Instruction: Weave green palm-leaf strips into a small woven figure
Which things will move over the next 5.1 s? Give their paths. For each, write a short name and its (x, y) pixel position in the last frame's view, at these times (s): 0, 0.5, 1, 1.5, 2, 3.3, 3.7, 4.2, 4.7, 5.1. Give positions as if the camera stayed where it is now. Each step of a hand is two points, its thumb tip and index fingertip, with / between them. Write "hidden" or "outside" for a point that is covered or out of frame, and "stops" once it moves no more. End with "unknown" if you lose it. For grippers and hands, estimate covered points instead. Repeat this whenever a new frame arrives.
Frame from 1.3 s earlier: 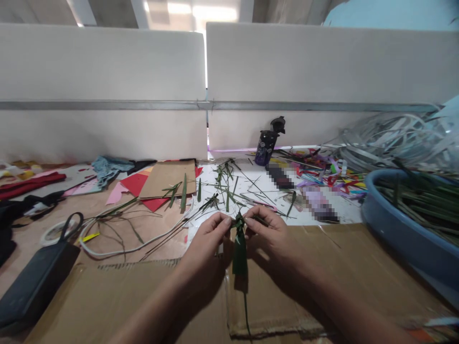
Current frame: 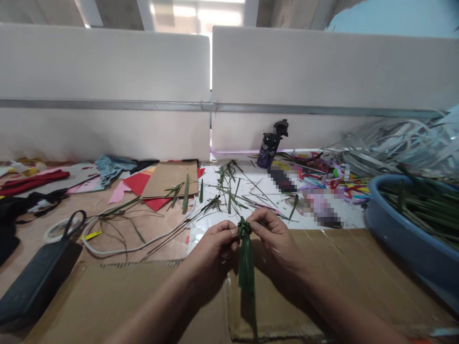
green woven palm-leaf figure: (245, 245) (247, 245) (247, 241) (242, 239) (241, 234) (230, 229) (227, 224) (227, 228) (220, 229) (222, 229)
left hand: (242, 235)/(234, 241) (245, 232)/(237, 236) (242, 232)/(241, 233) (248, 228)/(243, 227) (245, 227)/(240, 225) (233, 215)/(225, 215) (232, 209)/(224, 209) (232, 212)/(221, 211) (227, 213)/(223, 205) (228, 215)/(229, 210)
right hand: (248, 222)/(253, 226) (245, 224)/(250, 228) (248, 224)/(250, 229) (249, 223)/(248, 224) (248, 223)/(252, 224) (255, 213)/(257, 210) (240, 221)/(239, 222) (240, 209)/(242, 212) (235, 210)/(236, 215) (235, 212)/(238, 218)

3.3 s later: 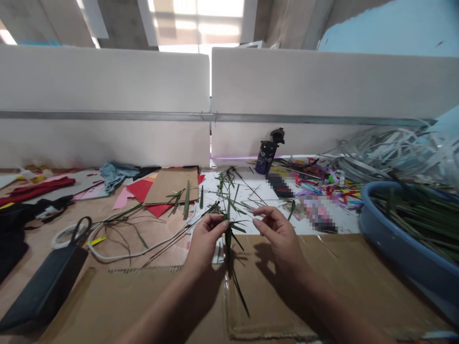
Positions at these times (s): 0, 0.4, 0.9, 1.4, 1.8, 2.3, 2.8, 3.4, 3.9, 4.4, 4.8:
green woven palm-leaf figure: (229, 235) (227, 230) (227, 234) (219, 235) (222, 235) (225, 239) (226, 246) (224, 251) (224, 254) stops
small pink-handled snips: (260, 212) (260, 212) (260, 212) (260, 212) (260, 212) (260, 212) (260, 212) (261, 212) (269, 203) (245, 227) (238, 227)
left hand: (232, 222)/(225, 222) (231, 216)/(224, 216) (231, 219)/(221, 218) (226, 220)/(222, 212) (228, 222)/(229, 216) (231, 223)/(231, 223) (230, 230)/(228, 231) (230, 230)/(227, 233) (228, 230)/(223, 234) (228, 231)/(221, 235) (229, 233)/(223, 238)
right hand: (252, 220)/(254, 216) (239, 227)/(238, 228) (238, 215)/(240, 219) (234, 217)/(235, 221) (234, 219)/(237, 224) (234, 219)/(240, 225) (233, 220)/(235, 227) (271, 219)/(265, 209) (272, 214)/(266, 209) (245, 231)/(243, 232) (237, 227)/(240, 237)

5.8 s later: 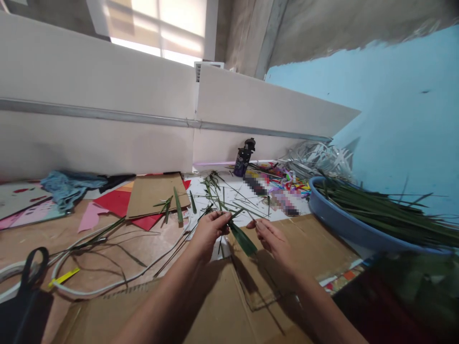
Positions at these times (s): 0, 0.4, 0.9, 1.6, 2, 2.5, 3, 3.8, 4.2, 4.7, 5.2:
green woven palm-leaf figure: (237, 232) (243, 235) (249, 237) (251, 237) (251, 236) (250, 234) (236, 207) (233, 199) (228, 196) (235, 201) (236, 201)
small pink-handled snips: (253, 222) (250, 220) (253, 221) (253, 221) (253, 220) (260, 214) (291, 229) (257, 224) (247, 236) (243, 230) (243, 229)
left hand: (237, 213)/(230, 219) (242, 215)/(235, 220) (247, 216)/(240, 220) (249, 218)/(241, 220) (248, 218)/(240, 220) (246, 215)/(238, 218) (230, 206)/(220, 209) (228, 203)/(216, 205) (221, 201)/(213, 204) (224, 208)/(219, 208) (225, 209)/(220, 209)
right hand: (256, 222)/(249, 230) (252, 219)/(246, 228) (254, 220)/(243, 228) (255, 220)/(244, 228) (256, 220)/(245, 228) (264, 216)/(252, 225) (274, 229)/(275, 229) (256, 220)/(247, 226) (249, 233)/(242, 240) (245, 227)/(238, 234) (246, 227)/(239, 236)

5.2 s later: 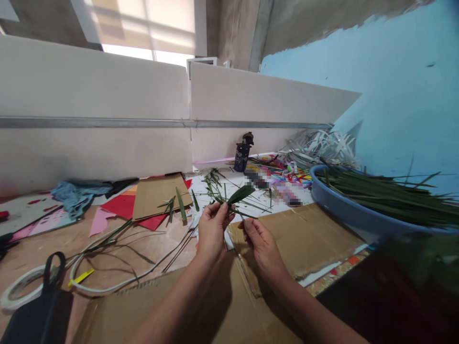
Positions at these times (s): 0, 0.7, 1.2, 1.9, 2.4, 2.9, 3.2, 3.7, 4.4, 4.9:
green woven palm-leaf figure: (235, 197) (240, 203) (241, 216) (238, 217) (240, 217) (237, 224) (238, 226) (240, 228) (234, 215) (226, 215)
small pink-handled snips: (243, 223) (272, 204) (247, 208) (247, 204) (255, 191) (264, 191) (258, 197) (251, 195) stops
left hand: (225, 205)/(220, 206) (233, 204)/(222, 205) (239, 214)/(231, 196) (235, 204)/(229, 202) (238, 206)/(234, 205) (239, 212)/(239, 210) (241, 214)/(242, 209) (244, 213)/(238, 195) (241, 213)/(238, 205) (236, 203)/(232, 203)
right hand: (246, 221)/(240, 230) (261, 211)/(260, 209) (238, 220)/(240, 215) (234, 215)/(240, 210) (242, 198)/(244, 200) (245, 201)/(246, 185) (242, 203)/(243, 202) (242, 209)/(237, 200) (240, 198)/(242, 199) (252, 191)/(250, 193)

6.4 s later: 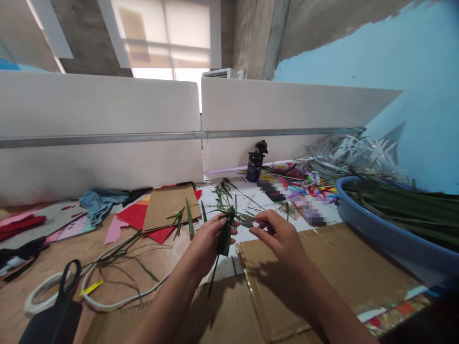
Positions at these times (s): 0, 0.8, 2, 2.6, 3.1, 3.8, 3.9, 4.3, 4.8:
green woven palm-leaf figure: (227, 230) (232, 232) (237, 232) (235, 226) (236, 227) (235, 226) (238, 225) (238, 223) (239, 230)
small pink-handled snips: (247, 220) (253, 225) (255, 226) (252, 226) (252, 223) (263, 220) (259, 218) (260, 214) (253, 217)
left hand: (231, 218)/(233, 219) (241, 228)/(239, 220) (247, 231)/(245, 226) (242, 234)/(243, 224) (242, 235)/(243, 224) (241, 233)/(243, 214) (240, 235)/(243, 213) (246, 228)/(245, 219) (250, 227)/(247, 227)
right hand: (251, 227)/(255, 227) (253, 226)/(254, 224) (254, 225)/(257, 221) (251, 228)/(253, 224) (252, 228)/(253, 226) (253, 221)/(255, 222) (251, 222)/(251, 221) (258, 216)/(254, 218) (253, 223)/(253, 222)

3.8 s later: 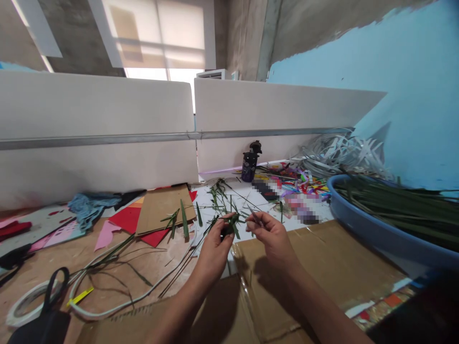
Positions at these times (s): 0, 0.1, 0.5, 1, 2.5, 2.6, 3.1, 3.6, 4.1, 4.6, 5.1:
green woven palm-leaf figure: (229, 227) (232, 226) (232, 224) (233, 231) (232, 230) (232, 230) (230, 225) (224, 218) (234, 232) (246, 249) (257, 252)
small pink-handled snips: (257, 220) (253, 219) (252, 215) (245, 218) (244, 221) (245, 221) (246, 221) (244, 251) (251, 246) stops
left hand: (235, 234)/(237, 215) (234, 235)/(237, 214) (240, 229)/(239, 219) (243, 227)/(241, 228) (242, 225)/(236, 221) (243, 225)/(237, 222) (239, 227)/(237, 221) (229, 225)/(227, 208) (241, 240)/(243, 213) (245, 234)/(241, 236) (267, 248)/(258, 247)
right hand: (247, 222)/(249, 222) (244, 223)/(245, 221) (251, 217)/(247, 218) (246, 223)/(247, 223) (246, 226)/(245, 224) (246, 226)/(246, 223) (249, 225)/(248, 225) (243, 230)/(240, 227) (239, 229)/(241, 230) (251, 239)/(247, 235) (257, 241)/(257, 237)

